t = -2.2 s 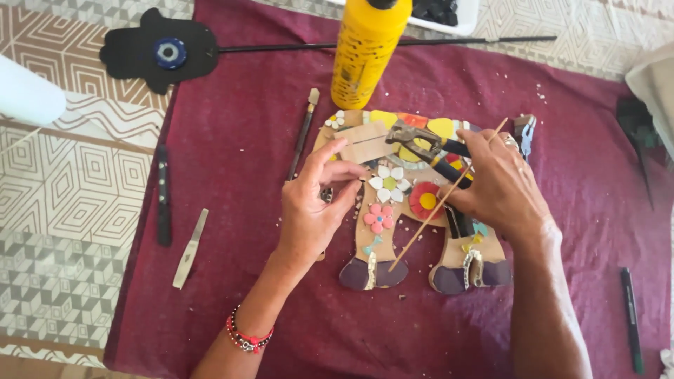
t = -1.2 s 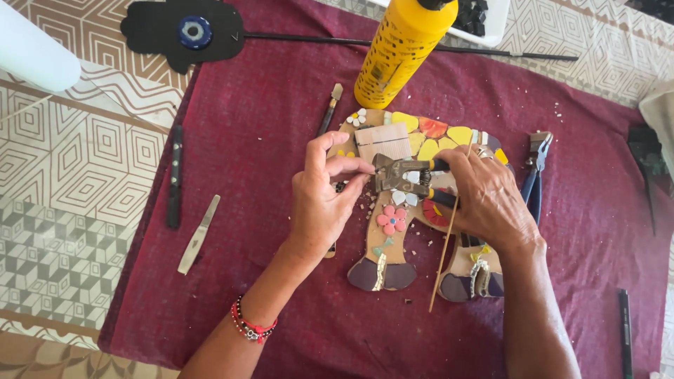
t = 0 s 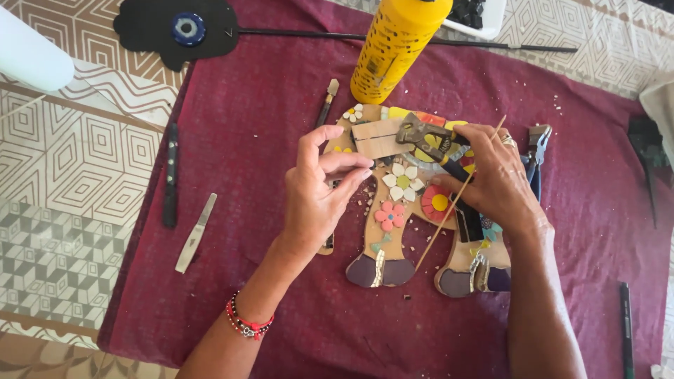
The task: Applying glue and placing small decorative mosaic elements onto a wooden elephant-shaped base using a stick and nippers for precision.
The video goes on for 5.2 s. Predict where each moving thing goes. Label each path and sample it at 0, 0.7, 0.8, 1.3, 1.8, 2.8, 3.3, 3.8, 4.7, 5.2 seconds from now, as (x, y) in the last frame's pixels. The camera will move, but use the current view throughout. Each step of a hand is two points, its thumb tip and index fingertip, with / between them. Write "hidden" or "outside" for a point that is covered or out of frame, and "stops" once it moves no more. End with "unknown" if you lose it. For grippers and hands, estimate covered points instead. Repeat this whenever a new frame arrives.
thin wooden stick: (460, 193) (461, 195) (440, 227) (421, 252) (394, 223) (370, 221) (369, 222) (374, 221) (372, 230) (375, 228)
tiny dark mosaic piece: (373, 168) (378, 176) (379, 178) (387, 191) (370, 171) (348, 182) (346, 182) hidden hidden hidden
left hand: (365, 170)/(340, 130) (374, 178)/(354, 137) (377, 180)/(359, 145) (387, 187)/(381, 165) (349, 175)/(357, 147) (323, 187)/(333, 144) (316, 185)/(326, 141) (316, 182)/(328, 134) (322, 188)/(339, 134) (314, 180)/(321, 131)
right hand: (433, 181)/(453, 128) (439, 155)/(447, 135) (416, 178)/(419, 169) (393, 192)/(390, 185) (375, 172)/(374, 167) (353, 179)/(350, 177) (352, 181)/(349, 178) (362, 182)/(357, 178) (367, 189)/(374, 203) (377, 186)/(379, 204)

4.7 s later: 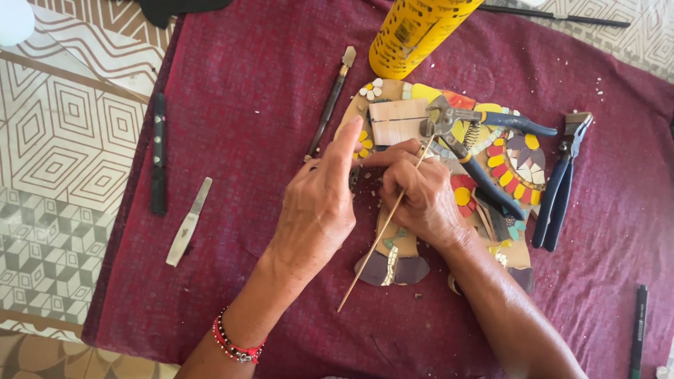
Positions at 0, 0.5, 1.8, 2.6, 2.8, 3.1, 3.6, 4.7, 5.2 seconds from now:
yellow glue bottle: (421, 25) (421, 25) (421, 25) outside (469, 2) (473, 131) (564, 48) (505, 92) (488, 77)
thin wooden stick: (385, 223) (389, 221) (387, 226) (427, 254) (481, 269) (579, 205) (546, 260) (466, 250) (482, 281)
left hand: (331, 174)/(357, 113) (322, 164)/(335, 107) (317, 171)/(323, 105) (448, 58)/outside (452, 64)/outside (455, 139)/(467, 128) (426, 148)/(435, 76) (414, 181)/(409, 101) (417, 182)/(391, 66)
right hand: (383, 176)/(389, 193) (394, 173)/(396, 195) (387, 178)/(395, 199) (416, 176)/(386, 175) (453, 152)/(392, 128) (515, 139)/(434, 117) (446, 126)/(490, 47) (402, 151)/(448, 97) (489, 97)/(446, 64)

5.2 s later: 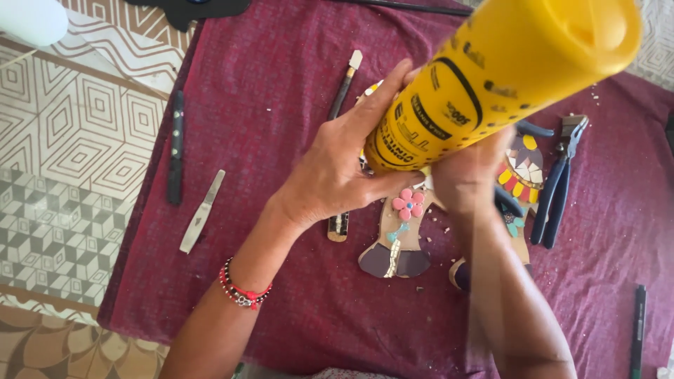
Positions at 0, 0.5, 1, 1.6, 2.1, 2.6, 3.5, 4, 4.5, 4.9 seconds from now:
yellow glue bottle: (484, 76) (456, 72) (441, 69) (440, 69) (447, 72) (474, 79) (478, 95) (490, 104) stops
thin wooden stick: (480, 263) (521, 205) (502, 215) (498, 216) (509, 215) (471, 244) (428, 234) (435, 241) stops
left hand: (420, 174)/(397, 66) (412, 148)/(376, 63) (411, 146)/(375, 62) (411, 147)/(374, 61) (416, 154)/(379, 62) (426, 170)/(397, 77) (424, 166)/(409, 88) (428, 168)/(413, 95) stops
right hand: (485, 93)/(447, 65) (399, 162)/(404, 159) (385, 164)/(390, 153) (378, 165)/(385, 149) (420, 150)/(425, 165) (430, 170)/(449, 104) (389, 156)/(423, 105) (395, 151)/(439, 104) (393, 149)/(435, 104) (391, 149)/(428, 112)

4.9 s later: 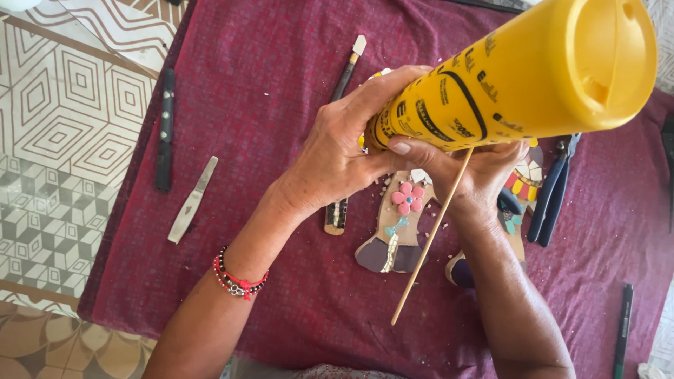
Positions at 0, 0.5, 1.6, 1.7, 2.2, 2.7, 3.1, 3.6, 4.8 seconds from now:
yellow glue bottle: (500, 86) (515, 93) (514, 100) (506, 95) (497, 93) (492, 186) (470, 122) outside outside
thin wooden stick: (434, 232) (440, 241) (435, 238) (435, 236) (434, 233) (572, 100) (558, 89) (546, 79) (435, 185)
left hand: (431, 157)/(424, 76) (434, 163)/(427, 75) (434, 166)/(424, 80) (431, 165)/(423, 79) (428, 167)/(421, 80) (419, 205)/(415, 35) (442, 217)/(454, 98) (413, 81)/outside (445, 55)/outside
right hand: (395, 135)/(435, 97) (404, 141)/(461, 90) (399, 146)/(458, 96) (395, 146)/(452, 93) (394, 147)/(447, 95) (424, 142)/(470, 110) (455, 96)/(457, 91) (556, 41)/(549, 56) (417, 140)/(417, 134)

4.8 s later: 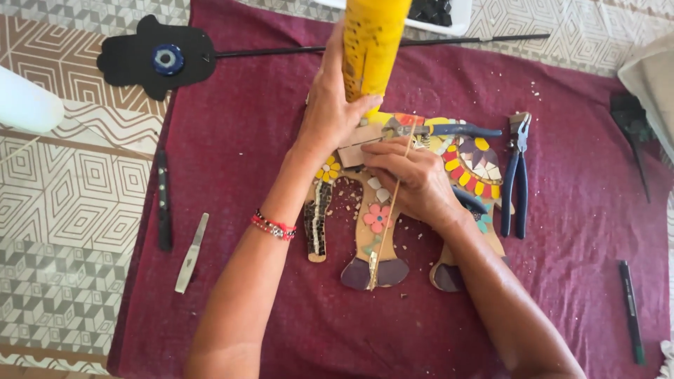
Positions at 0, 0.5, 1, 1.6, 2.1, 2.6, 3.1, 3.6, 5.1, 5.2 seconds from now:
thin wooden stick: (393, 203) (394, 204) (415, 207) (407, 211) (411, 215) (409, 214) (407, 214) (380, 208) stops
left hand: (382, 94)/(346, 19) (374, 92)/(341, 21) (365, 114)/(319, 38) (327, 177)/(342, 146) (354, 190)/(369, 161) (344, 184)/(367, 156) (354, 184)/(372, 153) (336, 180)/(310, 145) (335, 176)/(312, 151) (337, 177)/(314, 152)
right hand: (369, 168)/(367, 164) (371, 162)/(369, 155) (383, 180)/(390, 183) (386, 173)/(412, 193) (385, 175)/(421, 193) (381, 177)/(411, 196) (379, 179)/(410, 197) (341, 186)/(383, 202) (340, 176)/(376, 189) (342, 176)/(378, 190)

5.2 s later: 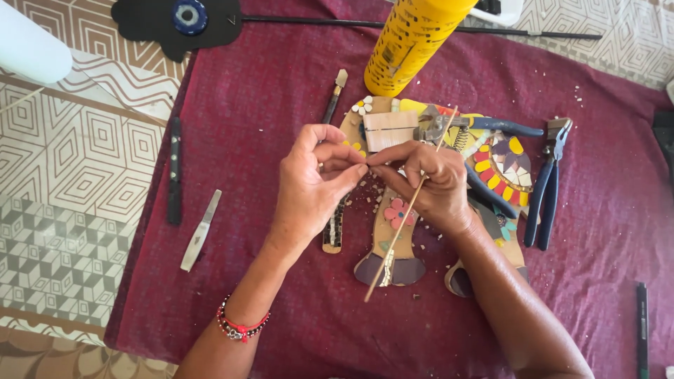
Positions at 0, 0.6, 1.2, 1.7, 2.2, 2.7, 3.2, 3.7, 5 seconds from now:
thin wooden stick: (412, 203) (395, 212) (424, 215) (446, 218) (432, 211) (411, 204) (397, 209) (387, 210) (382, 212)
tiny dark mosaic piece: (368, 165) (371, 168) (374, 171) (378, 168) (381, 162) (366, 165) (361, 165) (354, 168) hidden
left hand: (364, 169)/(342, 139) (357, 190)/(368, 156) (370, 174)/(367, 163) (372, 168)/(347, 151) (375, 171)/(358, 154) (361, 166)/(340, 149) (334, 154)/(325, 137) (326, 151)/(323, 127) (329, 156)/(338, 136)
right hand: (372, 168)/(411, 187) (375, 184)/(399, 196) (378, 173)/(424, 180) (383, 175)/(435, 180) (386, 168)/(431, 178) (366, 173)/(410, 192) (368, 167)/(401, 190) (363, 171)/(390, 192) (359, 172)/(381, 190)

